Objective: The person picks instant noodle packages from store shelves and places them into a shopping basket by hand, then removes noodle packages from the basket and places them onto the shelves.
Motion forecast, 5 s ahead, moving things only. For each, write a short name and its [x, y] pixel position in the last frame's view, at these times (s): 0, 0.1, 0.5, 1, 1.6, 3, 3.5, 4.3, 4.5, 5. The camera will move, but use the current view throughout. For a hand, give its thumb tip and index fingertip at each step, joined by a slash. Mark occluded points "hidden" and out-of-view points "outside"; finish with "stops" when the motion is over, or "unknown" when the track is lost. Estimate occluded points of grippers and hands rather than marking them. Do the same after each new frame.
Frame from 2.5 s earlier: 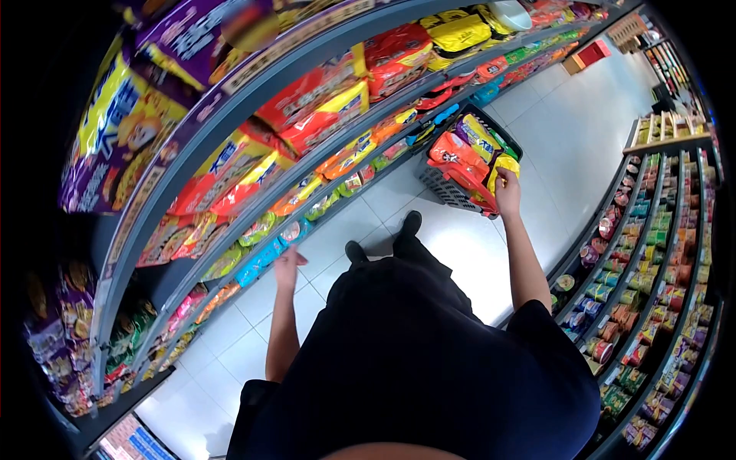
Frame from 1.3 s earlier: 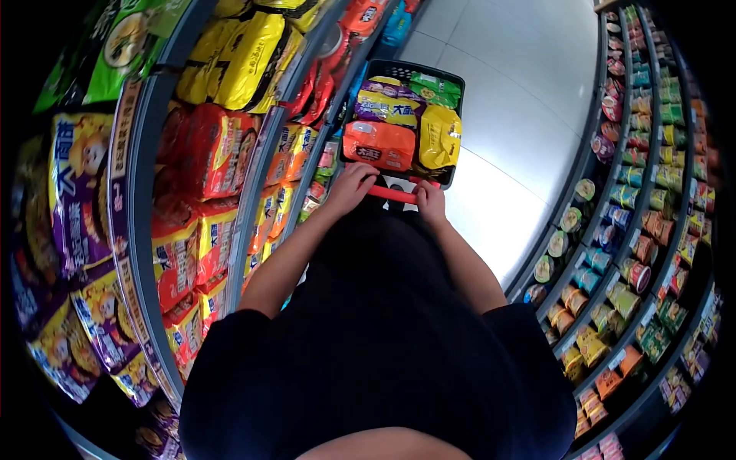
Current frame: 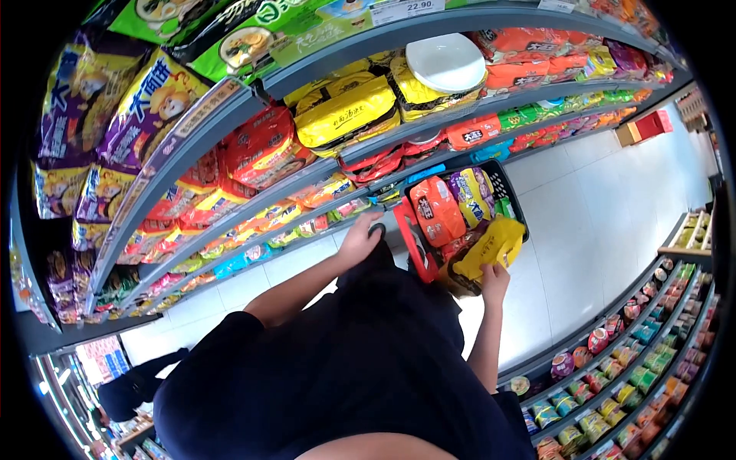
yellow and black noodle multipack: [488, 253] [486, 249] [401, 243] [334, 218] [332, 121] [328, 110] [331, 104] stops
left hand: [378, 232]/[379, 216] [385, 215]/[389, 207] [352, 201]/[385, 196] [299, 225]/[329, 204] [285, 156]/[295, 147] [258, 105]/[263, 92] [261, 84]/[257, 86] [319, 201]/[317, 197] [353, 255]/[353, 250] [340, 267]/[338, 268]
right hand: [484, 265]/[483, 270] [486, 274]/[489, 276] [449, 278]/[470, 269] [411, 230]/[406, 198] [383, 83]/[381, 81] [363, 66]/[378, 49] [370, 38]/[384, 32] [459, 234]/[465, 240] [451, 222]/[459, 225] [458, 230]/[456, 236]

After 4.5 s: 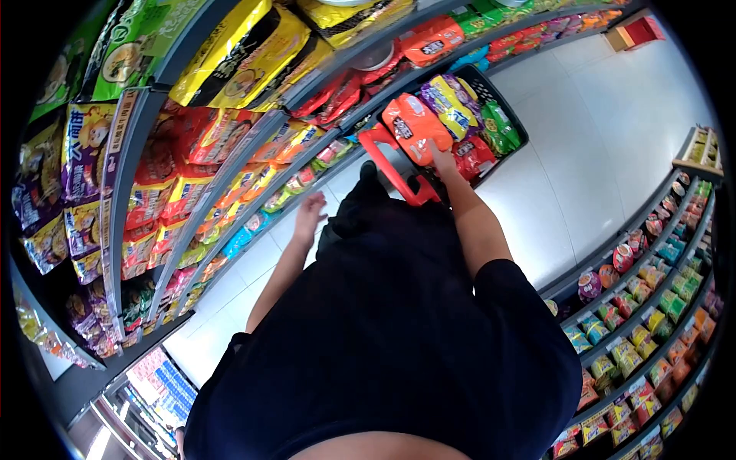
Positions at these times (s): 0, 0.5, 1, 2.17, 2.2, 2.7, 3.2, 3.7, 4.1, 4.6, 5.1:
black shopping basket with red handle: [451, 132] [451, 132] [451, 130] [456, 124] [457, 124] [463, 121] [446, 134] [439, 138] [464, 127] [509, 95] [541, 74]
left hand: [320, 199]/[322, 194] [318, 215]/[319, 216] [337, 190]/[342, 189] [329, 190]/[333, 188] [327, 191]/[331, 189] [302, 239]/[307, 240] [295, 264]/[299, 264] [289, 225]/[293, 225] [339, 177]/[339, 177] [349, 166]/[348, 170] [401, 100]/[401, 104]
right hand: [428, 141]/[441, 143] [439, 148]/[438, 155] [400, 167]/[397, 173] [402, 175]/[411, 169] [403, 174]/[412, 168] [422, 164]/[432, 156] [403, 177]/[417, 170] [385, 195]/[396, 192] [415, 171]/[425, 167] [479, 118]/[488, 119] [553, 124]/[557, 126]

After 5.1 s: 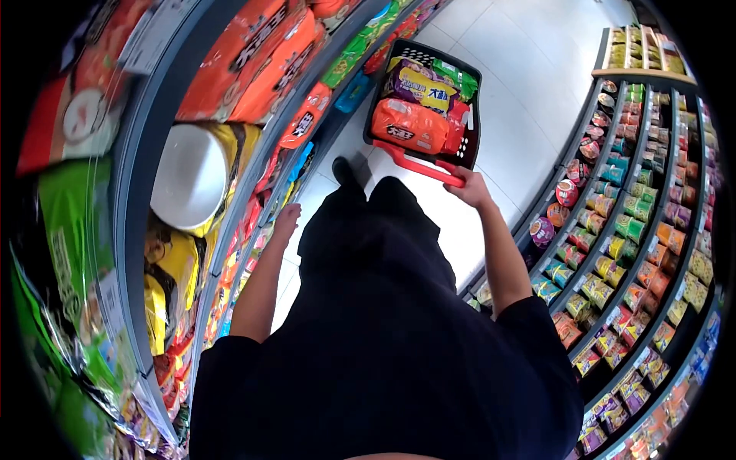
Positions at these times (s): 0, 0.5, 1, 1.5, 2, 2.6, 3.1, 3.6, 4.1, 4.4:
black shopping basket with red handle: [424, 108] [438, 86] stops
orange-red noodle multipack: [409, 125] [409, 125] [409, 124] [419, 101] [330, 116] [321, 116] [310, 112] [305, 120] [305, 113] [305, 113]
left hand: [298, 208]/[300, 206] [361, 123]/[359, 124] [391, 107]/[385, 100] [390, 110]/[385, 106] [329, 160]/[324, 156] [292, 148]/[294, 147] [294, 141]/[279, 134] [273, 143]/[267, 143] [280, 140]/[272, 139] [276, 133]/[274, 136]
right hand: [446, 185]/[452, 179] [454, 128]/[443, 133] [437, 120]/[444, 122] [459, 84]/[456, 80] [354, 80]/[347, 77] [342, 72]/[342, 74] [329, 89]/[325, 65] [314, 100]/[311, 83] [360, 101]/[347, 82] [452, 108]/[449, 102]

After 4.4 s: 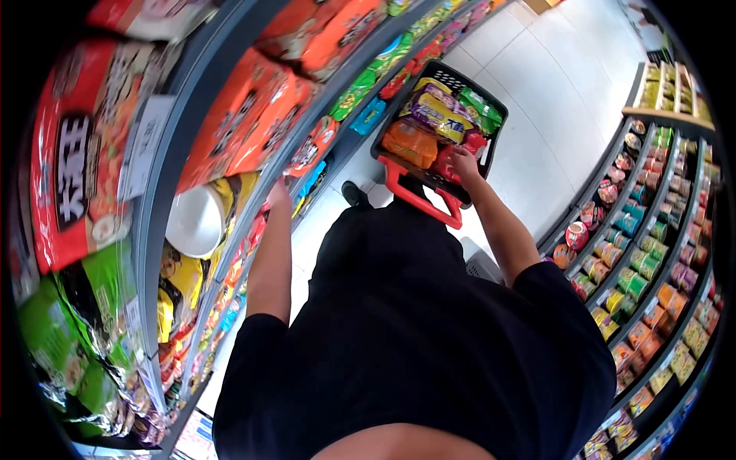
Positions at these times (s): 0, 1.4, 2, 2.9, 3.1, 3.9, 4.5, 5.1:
red noodle multipack: [460, 155] [463, 152] [466, 151] [466, 151] [464, 151] [460, 149] [475, 134] [518, 137]
left hand: [279, 168]/[278, 168] [318, 203]/[319, 200] [324, 200]/[322, 198] [327, 218]/[325, 216] [342, 202]/[337, 195] [446, 194]/[447, 177] [438, 185]/[440, 175] [455, 94]/[461, 91]
right hand: [451, 155]/[450, 147] [470, 154]/[480, 144] [458, 187]/[459, 184] [449, 184]/[448, 173] [444, 184]/[447, 172] [447, 168]/[453, 169] [477, 146]/[484, 152] [598, 156]/[586, 138]

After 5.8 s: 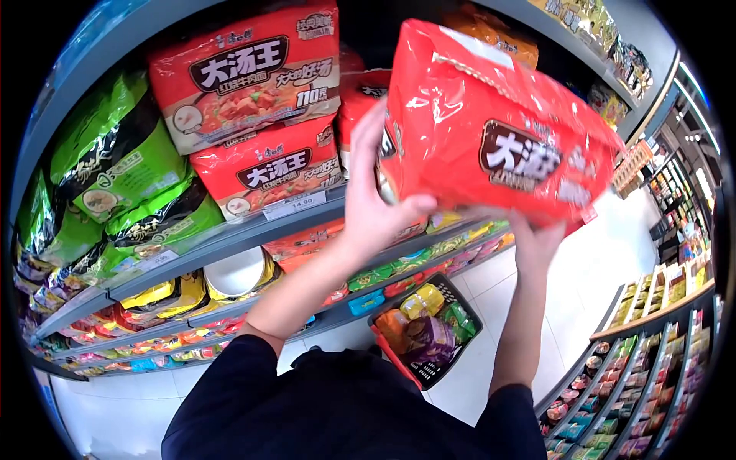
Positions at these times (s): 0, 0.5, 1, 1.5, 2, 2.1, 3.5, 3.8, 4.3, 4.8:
black shopping basket with red handle: [425, 330] [425, 330] [425, 330] [425, 330] [436, 321] [436, 324] [501, 275] [505, 274] [493, 281] [493, 281]
red noodle multipack: [497, 132] [434, 54] [415, 46] [404, 54] stops
purple and yellow noodle multipack: [430, 339] [430, 339] [430, 339] [430, 339] [430, 339] [430, 339] [430, 339] [430, 339] [430, 339] [491, 296]
left hand: [435, 205]/[386, 117] [392, 149]/[379, 89] [409, 133]/[389, 80] [393, 153]/[381, 107] [387, 342]/[395, 334] [387, 350]/[395, 343] [482, 280]/[478, 272] [491, 274]/[485, 268] [494, 273]/[487, 258] [430, 343]/[418, 337]
right hand: [508, 214]/[532, 188] [471, 91]/[490, 76] [448, 58]/[469, 55] [444, 121]/[472, 102] [402, 354]/[403, 359] [403, 354]/[405, 360] [500, 281]/[499, 288] [504, 277]/[503, 283] [497, 302]/[494, 296] [494, 309]/[494, 308]

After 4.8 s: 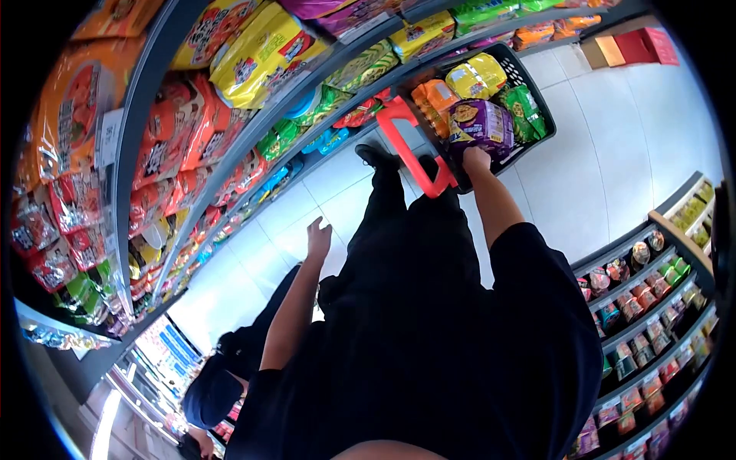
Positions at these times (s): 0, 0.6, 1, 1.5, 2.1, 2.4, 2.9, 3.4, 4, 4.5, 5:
purple and yellow noodle multipack: [481, 129] [480, 122] [485, 138] [474, 138] [261, 170] [240, 223] [212, 273] [191, 277] [155, 299] [111, 297] [97, 282]
left hand: [330, 227]/[320, 217] [353, 207]/[349, 197] [344, 195]/[344, 184] [355, 148]/[430, 134] [222, 248]/[232, 216] [200, 299]/[193, 277] [196, 337]/[190, 322] [175, 329]/[175, 322] [158, 346]/[155, 336] [125, 335]/[122, 328] [103, 321]/[101, 313]
right hand: [467, 159]/[470, 155] [471, 147]/[492, 135] [498, 138]/[502, 137] [528, 48]/[514, 32] [303, 256]/[282, 196] [224, 316]/[209, 286] [210, 313]/[205, 306] [178, 301]/[173, 296] [141, 325]/[134, 317] [119, 325]/[111, 325] [106, 318]/[101, 317]

